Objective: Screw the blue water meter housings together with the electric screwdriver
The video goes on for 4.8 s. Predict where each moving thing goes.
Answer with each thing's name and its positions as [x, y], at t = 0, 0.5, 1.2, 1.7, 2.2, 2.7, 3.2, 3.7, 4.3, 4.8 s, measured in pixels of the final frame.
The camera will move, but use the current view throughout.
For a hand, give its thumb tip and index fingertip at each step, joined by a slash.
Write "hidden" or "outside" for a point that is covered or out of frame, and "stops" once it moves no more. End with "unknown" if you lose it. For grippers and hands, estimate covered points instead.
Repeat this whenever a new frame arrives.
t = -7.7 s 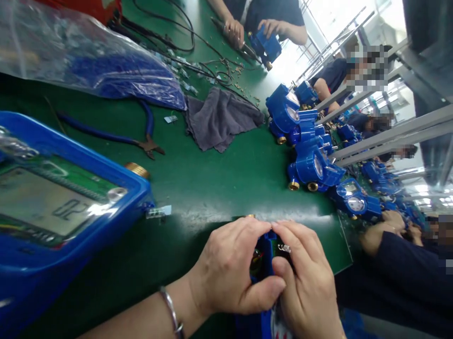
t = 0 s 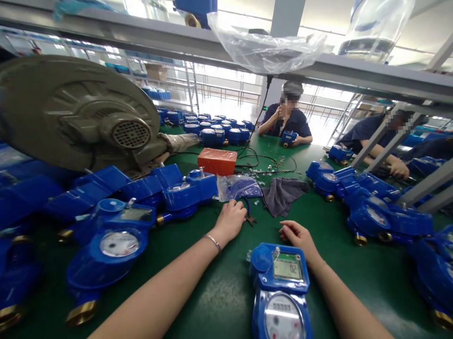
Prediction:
blue water meter with cover: [280, 292] [280, 292] [278, 269] [279, 264] [280, 260] [274, 247] [266, 235] [267, 232] stops
blue-handled cutting pliers: [247, 214] [308, 232] [303, 233] [311, 253] [323, 289] outside [335, 335] [315, 289] [309, 272] [311, 278]
small light-blue seal tag: [248, 255] [248, 255] hidden hidden [297, 303] [296, 281] [291, 257] [288, 258] [288, 263] [288, 263]
left hand: [249, 218]/[248, 217] [298, 219]/[297, 224] [292, 268]/[276, 236] unknown
right hand: [284, 226]/[281, 225] [296, 245]/[297, 217] [314, 224]/[303, 216] unknown

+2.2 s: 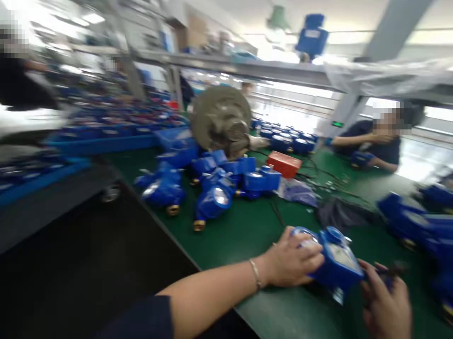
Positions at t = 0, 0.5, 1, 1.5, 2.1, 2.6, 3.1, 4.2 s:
blue water meter with cover: [327, 258] [323, 244] [317, 232] [319, 229] [317, 229] [318, 229] [317, 236] [317, 236]
blue-handled cutting pliers: [372, 307] outside [378, 336] [364, 292] [361, 276] [362, 283] [376, 276] [360, 280]
small light-blue seal tag: [338, 296] [341, 280] [340, 260] [337, 260] [335, 263] [335, 263] [303, 227] hidden
left hand: [320, 285]/[328, 267] [317, 264]/[329, 249] [338, 273]/[348, 271] [331, 259]/[343, 258] [326, 258]/[335, 262] [326, 256]/[333, 262] [306, 225]/[305, 222] [307, 194]/[303, 191]

